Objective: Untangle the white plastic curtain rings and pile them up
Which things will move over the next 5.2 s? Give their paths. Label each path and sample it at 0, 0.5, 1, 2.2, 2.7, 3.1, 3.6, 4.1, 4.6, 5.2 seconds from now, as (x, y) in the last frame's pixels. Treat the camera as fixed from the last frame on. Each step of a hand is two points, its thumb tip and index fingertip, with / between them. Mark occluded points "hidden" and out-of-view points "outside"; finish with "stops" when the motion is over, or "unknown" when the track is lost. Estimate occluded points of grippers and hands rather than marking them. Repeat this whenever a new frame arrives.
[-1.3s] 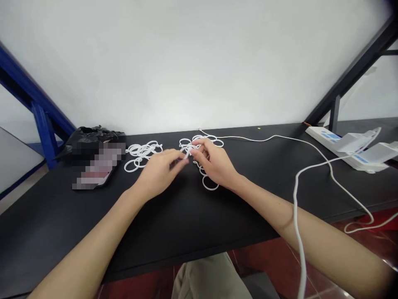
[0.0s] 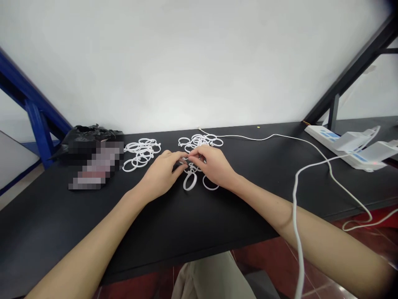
white plastic curtain ring: (190, 181) (186, 187) (186, 187) (186, 187) (181, 168) (184, 165) (184, 164) hidden hidden hidden
white plastic curtain ring: hidden hidden hidden hidden hidden hidden (198, 164) (199, 164) (193, 158) (187, 165)
left hand: (187, 165)/(190, 158) (185, 156)/(184, 145) (183, 154)/(183, 166) (141, 151)/(135, 142) (193, 174)/(188, 164) (191, 170)/(188, 160) (192, 171)/(190, 160) (144, 147)/(136, 140) (176, 152)/(173, 140) (196, 172)/(191, 162)
right hand: (190, 157)/(190, 161) (190, 156)/(190, 156) (186, 157)/(182, 157) (201, 181)/(187, 177) (192, 168)/(191, 166) (186, 164)/(186, 161) (188, 160)/(188, 163) (192, 160)/(197, 157) (188, 160)/(190, 159) (188, 158)/(188, 161)

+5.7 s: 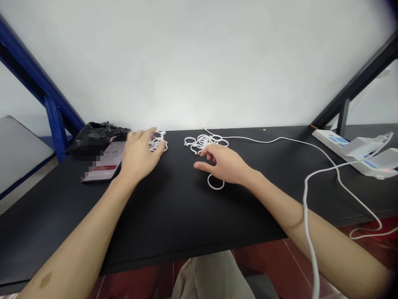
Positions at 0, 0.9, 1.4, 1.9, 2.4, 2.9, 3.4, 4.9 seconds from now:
white plastic curtain ring: (216, 182) (202, 179) (202, 172) (194, 164) (188, 164) (191, 163) (197, 161) hidden
left hand: (165, 141)/(158, 129) (189, 159)/(188, 159) (201, 178)/(203, 177) (195, 161)/(191, 169) (194, 169)/(191, 161) (194, 169)/(192, 157) (199, 170)/(198, 157) (195, 163)/(192, 146)
right hand: (195, 165)/(202, 159) (199, 166)/(206, 169) (201, 162)/(203, 164) (193, 171)/(187, 163) (192, 166)/(192, 164) (196, 162)/(192, 159) (196, 157)/(196, 161) (199, 161)/(196, 163)

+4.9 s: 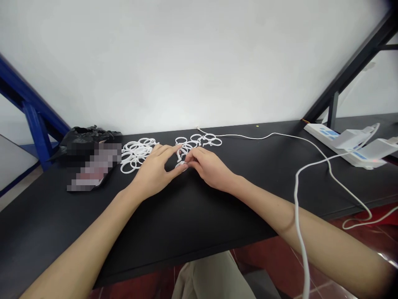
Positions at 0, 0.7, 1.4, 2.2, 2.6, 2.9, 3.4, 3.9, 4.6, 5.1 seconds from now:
white plastic curtain ring: (183, 157) (181, 158) (185, 166) (187, 168) (183, 164) (146, 140) hidden hidden hidden hidden
white plastic curtain ring: hidden hidden hidden hidden hidden (180, 151) (180, 151) (180, 151) (176, 160) (176, 170)
white plastic curtain ring: hidden hidden hidden hidden hidden hidden (193, 151) (188, 149) (189, 140) (199, 160)
left hand: (186, 164)/(183, 146) (184, 160)/(182, 148) (191, 170)/(189, 163) (192, 173)/(187, 170) (190, 170)/(189, 159) (153, 144)/(145, 135) (161, 148)/(159, 139) (179, 159)/(178, 144) (176, 155)/(177, 161) (185, 171)/(182, 161)
right hand: (191, 161)/(188, 164) (190, 155)/(186, 152) (188, 156)/(188, 158) (186, 159)/(189, 164) (183, 158)/(185, 158) (192, 151)/(190, 145) (195, 155)/(191, 153) (189, 153)/(186, 153) (190, 145)/(190, 149) (194, 157)/(201, 158)

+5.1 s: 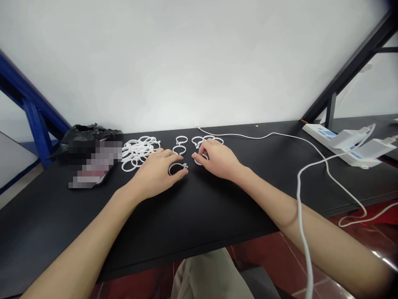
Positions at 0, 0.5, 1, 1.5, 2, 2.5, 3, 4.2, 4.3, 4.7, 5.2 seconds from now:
white plastic curtain ring: (177, 169) (180, 168) (175, 162) (174, 159) (131, 152) hidden hidden hidden hidden hidden hidden
white plastic curtain ring: (200, 159) (197, 160) (200, 157) (195, 163) (198, 165) (189, 163) (186, 162) (144, 142) (143, 142) hidden hidden
white plastic curtain ring: (179, 150) (179, 150) (179, 150) (179, 150) (179, 150) (179, 150) (179, 150) (188, 162) (188, 163) (183, 163) (181, 161)
left hand: (186, 170)/(183, 160) (187, 167)/(186, 169) (184, 160)/(184, 164) (183, 156)/(182, 158) (135, 139)/(132, 140) (185, 158)/(184, 147) (198, 167)/(192, 158) (152, 145)/(143, 140) (153, 146)/(142, 141) (162, 147)/(153, 137) (186, 167)/(185, 157)
right hand: (195, 156)/(201, 157) (191, 160)/(193, 159) (190, 156)/(192, 158) (186, 156)/(190, 157) (185, 163)/(191, 160) (186, 156)/(187, 157) (190, 151)/(190, 156) (185, 168)/(188, 157) (186, 170)/(189, 159) (191, 162)/(191, 162) (189, 156)/(185, 156)

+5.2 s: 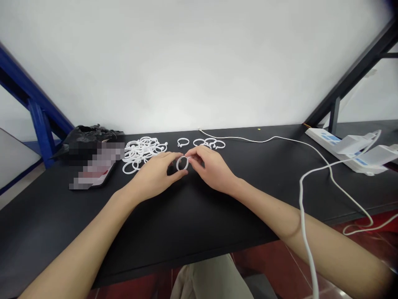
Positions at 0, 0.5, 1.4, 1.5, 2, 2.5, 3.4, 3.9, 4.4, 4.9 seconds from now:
white plastic curtain ring: (219, 145) (219, 145) (212, 148) (212, 148) (212, 146) (181, 161) (161, 146) hidden hidden hidden
white plastic curtain ring: (183, 142) (183, 142) (183, 142) (183, 142) (183, 142) (183, 142) (183, 142) (183, 152) (182, 163) (184, 167)
left hand: (187, 170)/(186, 159) (189, 170)/(188, 159) (162, 150)/(157, 140) (168, 154)/(165, 144) (180, 165)/(179, 160) (187, 169)/(187, 152) (167, 150)/(163, 137) (149, 145)/(143, 136) (191, 168)/(189, 163) (194, 171)/(186, 168)
right hand: (190, 159)/(186, 159) (191, 157)/(184, 161) (211, 151)/(209, 147) (211, 151)/(209, 148) (213, 145)/(211, 147) (187, 157)/(186, 159) (191, 157)/(190, 153) (184, 147)/(179, 148) (186, 157)/(185, 157) (188, 156)/(185, 158)

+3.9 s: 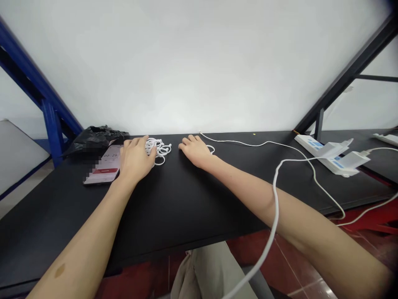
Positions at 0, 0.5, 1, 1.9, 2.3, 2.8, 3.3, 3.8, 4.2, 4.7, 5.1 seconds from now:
white plastic curtain ring: (187, 153) (186, 163) (189, 166) (158, 145) hidden hidden hidden hidden hidden hidden hidden
white plastic curtain ring: (199, 147) (199, 147) (199, 147) (199, 147) (188, 164) (182, 166) (183, 164) (181, 164) (179, 161) (180, 163) (181, 166)
white plastic curtain ring: (210, 149) (210, 149) (210, 149) (207, 150) (194, 160) (192, 162) (195, 161) (196, 162) (194, 167) (194, 170) (192, 161)
left hand: (156, 146)/(150, 137) (195, 168)/(192, 163) (198, 170)/(190, 168) (164, 153)/(158, 140) (191, 168)/(190, 153) (189, 166)/(190, 157) (187, 167)/(187, 167) (181, 165)/(182, 166) (183, 164)/(180, 165) (186, 162)/(186, 162) (194, 166)/(191, 158)
right hand: (187, 149)/(182, 149) (191, 158)/(190, 157) (193, 157)/(190, 158) (201, 158)/(202, 157) (196, 154)/(196, 161) (197, 154)/(191, 153) (199, 152)/(194, 153) (199, 153)/(192, 155) (193, 157)/(191, 161) (193, 160)/(194, 165) (194, 154)/(192, 153)

